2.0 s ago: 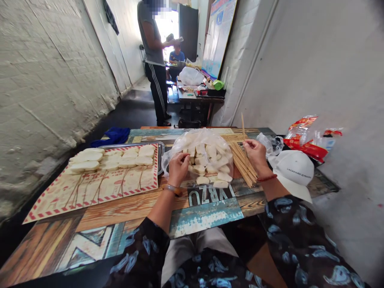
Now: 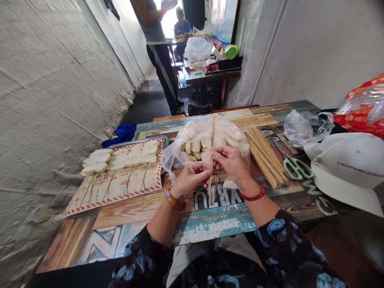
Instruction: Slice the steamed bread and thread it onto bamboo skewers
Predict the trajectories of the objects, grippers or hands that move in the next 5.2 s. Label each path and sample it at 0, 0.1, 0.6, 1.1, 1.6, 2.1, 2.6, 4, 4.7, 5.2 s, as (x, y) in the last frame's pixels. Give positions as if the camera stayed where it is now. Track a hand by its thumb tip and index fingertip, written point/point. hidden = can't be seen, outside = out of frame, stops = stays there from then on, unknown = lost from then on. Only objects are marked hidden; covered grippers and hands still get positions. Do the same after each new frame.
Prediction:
bamboo skewer: (212, 154) (210, 154) (212, 151) (213, 153) (225, 154) (258, 158) (262, 154) (230, 153) (234, 141) (250, 144)
bamboo skewer: (213, 152) (212, 152) (255, 140) (257, 137) (265, 153) stops
clear plastic bag of bread slices: (209, 142) (209, 142) (209, 142) (209, 142) (209, 142) (209, 142) (209, 142) (209, 142) (208, 148) (214, 149)
left hand: (216, 172)/(210, 175) (216, 172)/(210, 175) (215, 170)/(209, 173) (218, 173)/(211, 175) (224, 177)/(221, 176) (193, 154)/(193, 154) (184, 152)/(186, 152) (199, 160)/(202, 161) stops
right hand: (209, 152)/(211, 154) (209, 152)/(210, 155) (243, 136)/(238, 135) (257, 139)/(254, 134) (224, 144)/(218, 148) (260, 144)/(262, 150) (263, 145)/(265, 147) (236, 155)/(232, 154) (238, 148)/(237, 147) (252, 150)/(249, 150)

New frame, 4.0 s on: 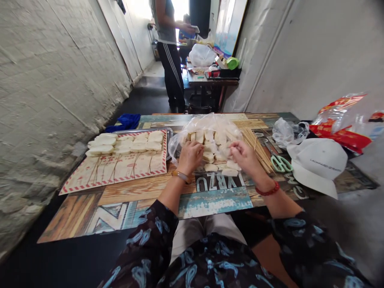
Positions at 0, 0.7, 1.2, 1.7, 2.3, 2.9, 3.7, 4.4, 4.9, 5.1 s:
bamboo skewer: (230, 144) (233, 136) (246, 140) (247, 143) (230, 140) (234, 140) (233, 155) (213, 156) stops
clear plastic bag of bread slices: (208, 142) (209, 142) (214, 143) (219, 137) stops
white steamed bread slice: hidden hidden hidden hidden (198, 147) (207, 145) (207, 141) (196, 139) stops
left hand: (203, 149)/(204, 151) (202, 150)/(204, 151) (203, 152)/(204, 152) (204, 152)/(206, 152) (204, 150)/(206, 147) (212, 149)/(211, 147) (211, 143)/(206, 140) (194, 137)/(194, 136) stops
right hand: (236, 145)/(232, 145) (237, 141)/(235, 141) (247, 144)/(244, 145) (246, 153)/(243, 153) (229, 142)/(226, 143) (235, 140)/(230, 142) (226, 149)/(223, 150) (217, 161)/(209, 159) stops

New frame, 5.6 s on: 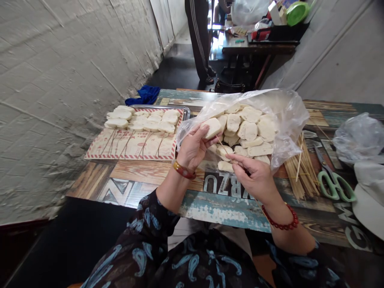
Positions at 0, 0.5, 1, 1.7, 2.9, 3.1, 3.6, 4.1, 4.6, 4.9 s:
bamboo skewer: (230, 155) (229, 156) (230, 155) (229, 156) (231, 160) (232, 161) (231, 161) (233, 160) (237, 165) (240, 177)
white steamed bread slice: (212, 128) (213, 129) (217, 131) (217, 135) (225, 143) (226, 144) (227, 146) (231, 147) (233, 155) (239, 178)
left hand: (210, 125)/(211, 122) (214, 126)/(214, 122) (219, 129)/(220, 126) (214, 129)/(220, 125) (219, 136)/(226, 135) (222, 138)/(229, 137) (225, 140)/(231, 138) (224, 137)/(235, 133) (239, 163)/(242, 155) (243, 195)/(257, 183)
right hand: (234, 165)/(224, 157) (233, 165)/(224, 157) (234, 163)/(224, 156) (231, 162)/(226, 164) (232, 165)/(227, 167) (232, 164)/(227, 167) (231, 164)/(227, 167) (233, 161)/(228, 164) (236, 168)/(231, 171) (242, 179)/(237, 181)

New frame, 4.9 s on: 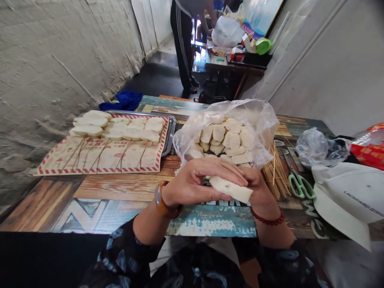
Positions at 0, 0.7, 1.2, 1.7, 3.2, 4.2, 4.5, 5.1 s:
bamboo skewer: (230, 187) (223, 173) (251, 151) (245, 156) (217, 169) stops
white steamed bread slice: (230, 190) (217, 161) (247, 138) (243, 138) (211, 159) stops
white steamed bread slice: hidden hidden (203, 122) (200, 121) (198, 139) (197, 139) (198, 139) (201, 141)
left hand: (237, 207)/(248, 194) (214, 157)/(220, 152) (200, 127)/(200, 122) (201, 126)/(194, 124) (197, 137)/(196, 132) (196, 138)/(196, 135) (197, 138)/(196, 134) (202, 141)/(201, 135)
right hand: (233, 190)/(226, 191) (224, 177)/(215, 182) (250, 160)/(243, 163) (248, 159)/(238, 162) (219, 175)/(213, 177) stops

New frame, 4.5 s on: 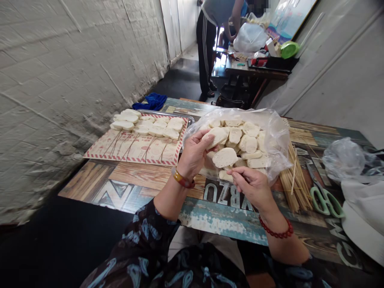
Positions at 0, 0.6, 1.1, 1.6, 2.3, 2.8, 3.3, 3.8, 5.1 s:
bamboo skewer: (230, 167) (231, 167) (232, 167) (230, 167) (233, 169) (234, 171) (229, 168) (226, 164) (257, 158)
white steamed bread slice: (225, 158) (226, 157) (228, 157) (227, 158) (231, 161) (233, 163) (226, 158) (221, 154) (253, 148)
white steamed bread slice: (217, 137) (219, 139) (223, 141) (221, 143) (225, 147) (227, 150) (220, 145) (218, 140) (248, 136)
left hand: (217, 135)/(215, 132) (221, 138)/(220, 133) (217, 137)/(220, 130) (223, 143)/(222, 137) (229, 147)/(228, 143) (232, 151)/(233, 147) (224, 143)/(223, 138) (217, 134)/(218, 136) (224, 138)/(224, 128)
right hand: (232, 173)/(226, 175) (232, 172)/(226, 175) (233, 170)/(226, 172) (232, 171)/(226, 172) (232, 170)/(229, 176) (233, 171)/(232, 179) (227, 172)/(225, 173) (228, 170)/(224, 174) (255, 158)/(250, 162)

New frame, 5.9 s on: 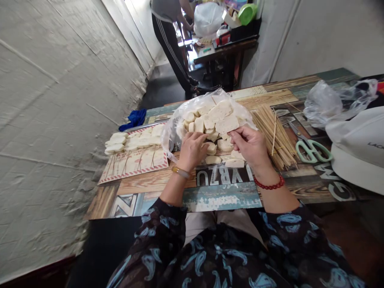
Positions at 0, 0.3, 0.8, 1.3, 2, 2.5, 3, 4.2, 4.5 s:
bamboo skewer: (230, 134) (228, 136) (222, 143) (210, 157) (210, 157) (209, 158) (208, 157) (210, 156) (212, 155)
white steamed bread slice: (227, 124) (225, 127) (218, 135) (205, 152) (206, 151) (205, 152) (205, 151) (206, 151) (209, 150)
white steamed bread slice: (220, 112) (218, 115) (210, 126) (197, 145) (197, 144) (196, 145) (196, 145) (199, 143) (203, 143)
small white steamed bread slice: (209, 148) (208, 149) (179, 133) (166, 134) (163, 134) (162, 135) (163, 135) (167, 138) (172, 138)
left hand: (207, 143)/(209, 137) (208, 152)/(208, 146) (185, 132)/(186, 133) (173, 129)/(178, 128) (174, 129)/(177, 131) (173, 129)/(176, 130) (175, 129)/(179, 130) (171, 133)/(177, 127) (176, 135)/(181, 127)
right hand: (229, 132)/(229, 139) (227, 134)/(227, 139) (220, 142)/(222, 148) (208, 157)/(212, 163) (208, 157)/(212, 162) (207, 157)/(212, 163) (206, 157)/(212, 163) (208, 156)/(214, 164) (210, 156)/(215, 163)

